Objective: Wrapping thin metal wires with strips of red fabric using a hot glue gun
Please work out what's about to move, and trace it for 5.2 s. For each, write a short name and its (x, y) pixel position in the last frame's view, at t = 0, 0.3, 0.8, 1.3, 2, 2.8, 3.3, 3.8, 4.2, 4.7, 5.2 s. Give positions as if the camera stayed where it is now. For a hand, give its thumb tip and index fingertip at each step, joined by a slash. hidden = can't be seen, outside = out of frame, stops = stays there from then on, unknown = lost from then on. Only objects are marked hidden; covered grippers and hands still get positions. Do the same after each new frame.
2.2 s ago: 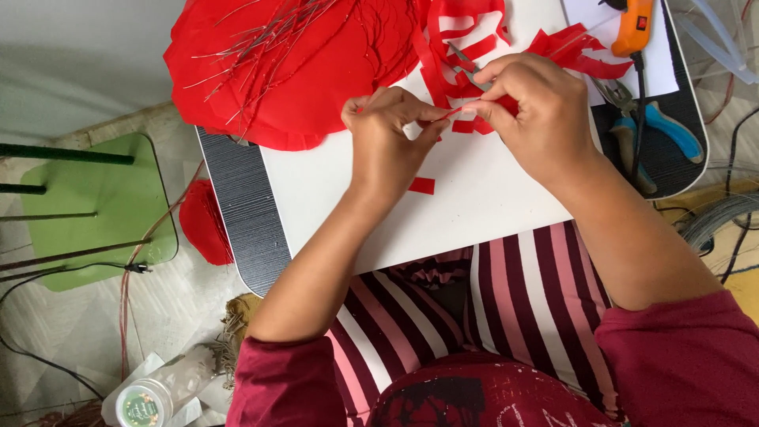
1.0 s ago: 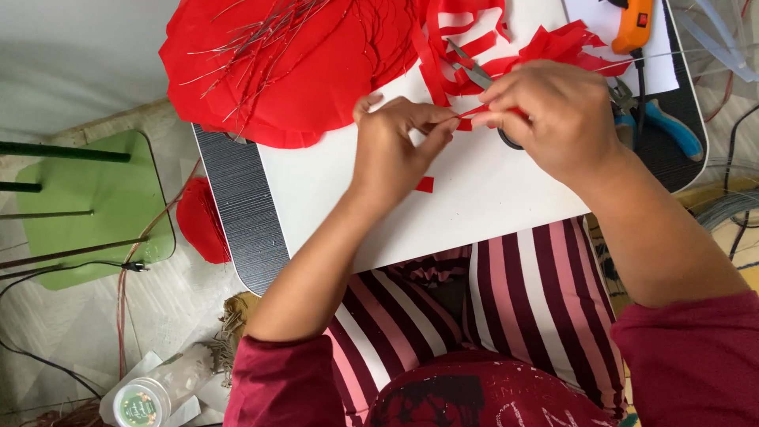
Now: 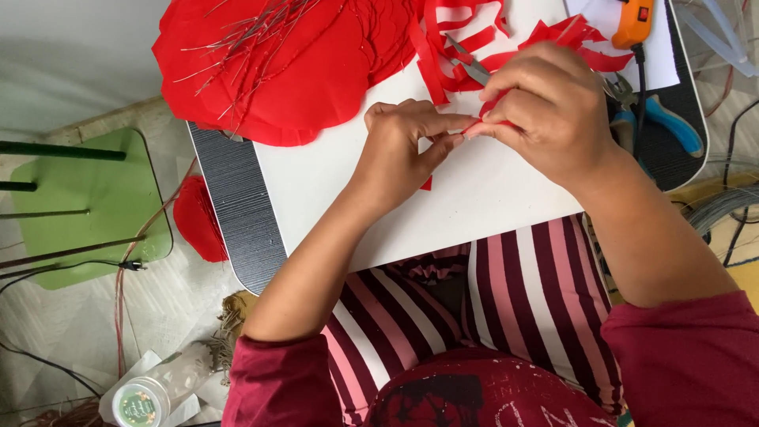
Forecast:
thin metal wire: (528, 65) (497, 62) (515, 70) (523, 70) (525, 77) (513, 65) (491, 62) (494, 59) (401, 10) (423, 20) (442, 21)
red fabric strip: (489, 113) (497, 90) (497, 102) (511, 130) (510, 130) (505, 104) (497, 116) (498, 116) (425, 44) (454, 122) (459, 124)
orange hot glue gun: (634, 19) (634, 19) (634, 19) (634, 19) (634, 19) (634, 19) (634, 19) (634, 19) (634, 19) (631, 18) (644, 70)
left hand: (457, 140)/(480, 125) (442, 112)/(459, 97) (446, 113)/(462, 92) (462, 125)/(465, 87) (453, 111)/(456, 114) (467, 128)/(466, 107) (452, 121)/(463, 115) (452, 119)/(461, 111) (395, 84)/(403, 74) (406, 90)/(414, 83) (417, 92)/(427, 85)
right hand: (450, 130)/(498, 116) (525, 109)/(561, 89) (471, 112)/(466, 85) (476, 104)/(482, 95) (486, 97)/(489, 92) (472, 104)/(476, 98) (475, 97)/(479, 91) (470, 103)/(474, 89) (635, 79)/(634, 69) (627, 3)/(645, 8) (597, 137)/(608, 68)

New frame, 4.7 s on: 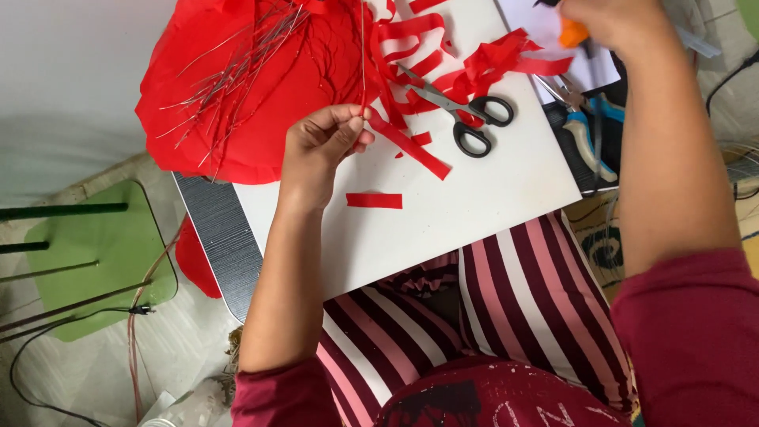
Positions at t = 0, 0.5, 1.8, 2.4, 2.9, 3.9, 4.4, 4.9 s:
thin metal wire: (363, 59) (377, 60) (391, 65) (397, 67) (408, 66) stops
orange hot glue gun: (573, 24) (562, 80) (476, 137) (480, 136) (487, 131) (488, 132) (485, 137) (492, 130)
left hand: (358, 122)/(365, 115) (365, 124)/(375, 116) (375, 131)/(384, 124) (379, 133)/(388, 127) (382, 135)/(391, 130) stops
right hand: (566, 11)/(584, 13) (536, 144)/(536, 80) (455, 168)/(466, 144) (461, 166)/(471, 141) (465, 159)/(476, 132) (466, 161)/(478, 139) (464, 165)/(472, 144) (469, 158)/(476, 142)

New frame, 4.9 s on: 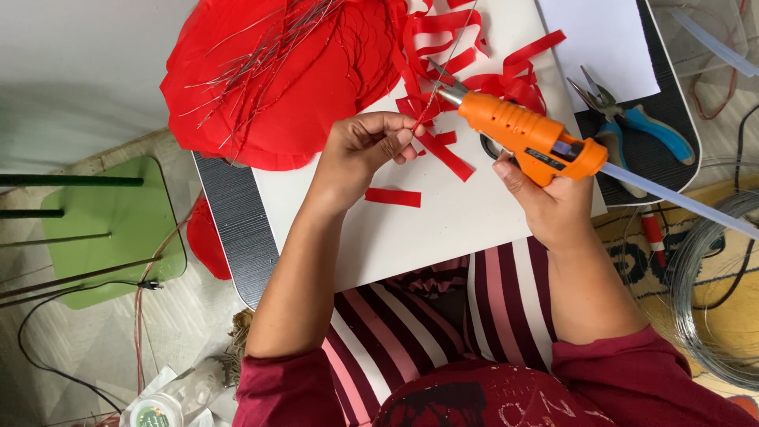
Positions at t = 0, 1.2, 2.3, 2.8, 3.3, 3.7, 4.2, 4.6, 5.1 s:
thin metal wire: (448, 62) (448, 60) (436, 68) (431, 58) (444, 67) (421, 58) (442, 76) (420, 116) (450, 82)
red fabric strip: (446, 154) (445, 155) (443, 158) (439, 161) (442, 160) (441, 99) (424, 112) (417, 122) (424, 115)
orange hot glue gun: (528, 135) (518, 147) (648, 42) (608, 17) (596, 30) stops
left hand: (413, 132)/(422, 129) (411, 133)/(421, 129) (403, 139)/(415, 131) (397, 136)/(409, 129) (405, 140)/(418, 134) (398, 132)/(405, 122) (402, 129)/(404, 129) (408, 138)/(402, 138) (412, 144)/(409, 127)
right hand: (497, 163)/(507, 146) (494, 170)/(507, 153) (661, 15)/(648, 4) outside (517, 68)/(468, 21) (456, 113)/(457, 71) (434, 97)/(457, 115) (419, 104)/(448, 109) (420, 107)/(448, 110)

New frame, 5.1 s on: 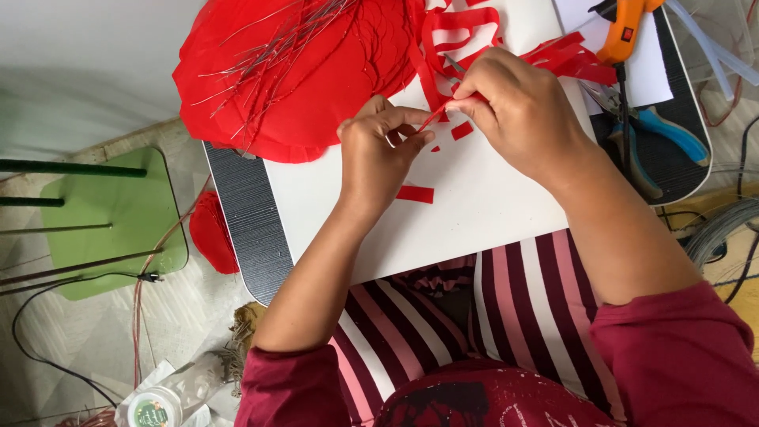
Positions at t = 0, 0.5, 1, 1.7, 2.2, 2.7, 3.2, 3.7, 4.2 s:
thin metal wire: (477, 74) (515, 58) (507, 61) (493, 96) (519, 69) (526, 65) (495, 77) (482, 66) (417, 27)
red fabric strip: (448, 107) (454, 107) (458, 106) (504, 116) (479, 112) (471, 101) (490, 113) (485, 107) (482, 77)
left hand: (433, 136)/(432, 118) (441, 142)/(441, 115) (433, 127)/(437, 107) (432, 116)/(433, 120) (438, 120)/(444, 126) (447, 115)/(450, 112) (453, 141)/(453, 120) (449, 125)/(454, 107) (402, 105)/(402, 80)
right hand: (445, 98)/(475, 102) (449, 103)/(472, 108) (454, 100)/(466, 111) (460, 114)/(483, 104) (467, 121)/(453, 107) (458, 108)/(459, 106) (460, 116)/(465, 116) (477, 94)/(474, 107) outside/(711, 8)

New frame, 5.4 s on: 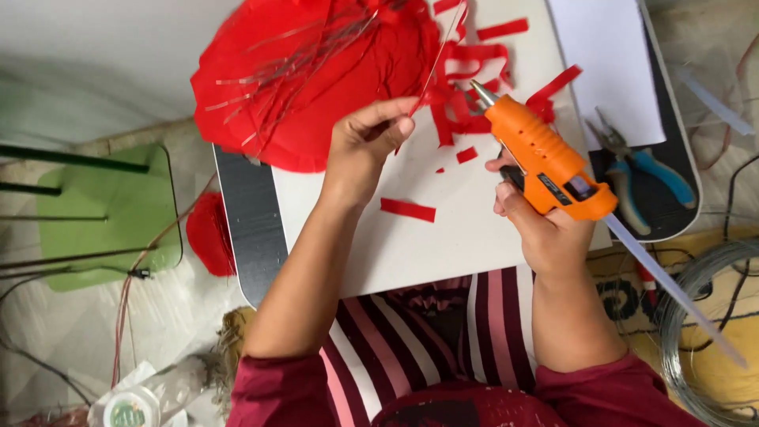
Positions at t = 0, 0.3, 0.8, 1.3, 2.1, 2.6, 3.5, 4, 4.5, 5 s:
thin metal wire: (435, 65) (444, 65) (451, 65) (455, 65) (462, 69) (454, 68) (457, 69) (468, 69) stops
red fabric strip: (457, 101) (468, 103) (482, 114) (483, 113) (491, 112) (489, 113) (487, 119) (496, 115) stops
orange hot glue gun: (543, 160) (510, 167) (510, 173) (511, 170) (518, 168) (522, 168) (514, 173) (529, 167) stops
left hand: (418, 123)/(417, 101) (421, 127)/(422, 105) (422, 132)/(426, 110) (423, 130)/(429, 111) (427, 136)/(431, 115) (424, 136)/(428, 115) (425, 135)/(428, 115) (430, 139)/(433, 120) stops
right hand: (497, 183)/(508, 153) (476, 191)/(484, 168) (475, 193)/(488, 173) (476, 192)/(497, 162) (481, 187)/(495, 176) (481, 187)/(488, 183) (478, 191)/(486, 177) (487, 181)/(495, 180) stops

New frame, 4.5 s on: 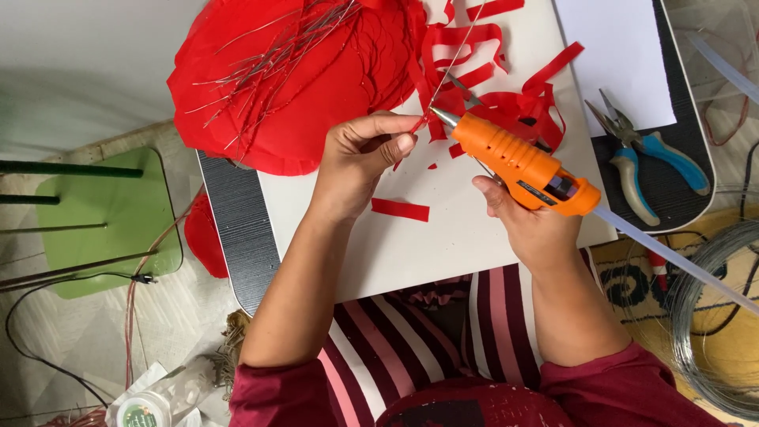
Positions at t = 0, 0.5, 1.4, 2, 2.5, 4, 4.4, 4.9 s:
red fabric strip: (486, 115) (488, 113) (467, 114) (490, 115) (490, 118) (487, 123) stops
orange hot glue gun: (522, 165) (520, 165) (536, 163) (527, 166) (523, 171) (665, 30) (636, 21) (621, 30)
right hand: (482, 182)/(491, 177) (481, 181)/(491, 181) (491, 177)/(499, 160) (490, 181)/(497, 167) (488, 175)/(497, 165) outside (638, 0)/outside outside/(667, 12)

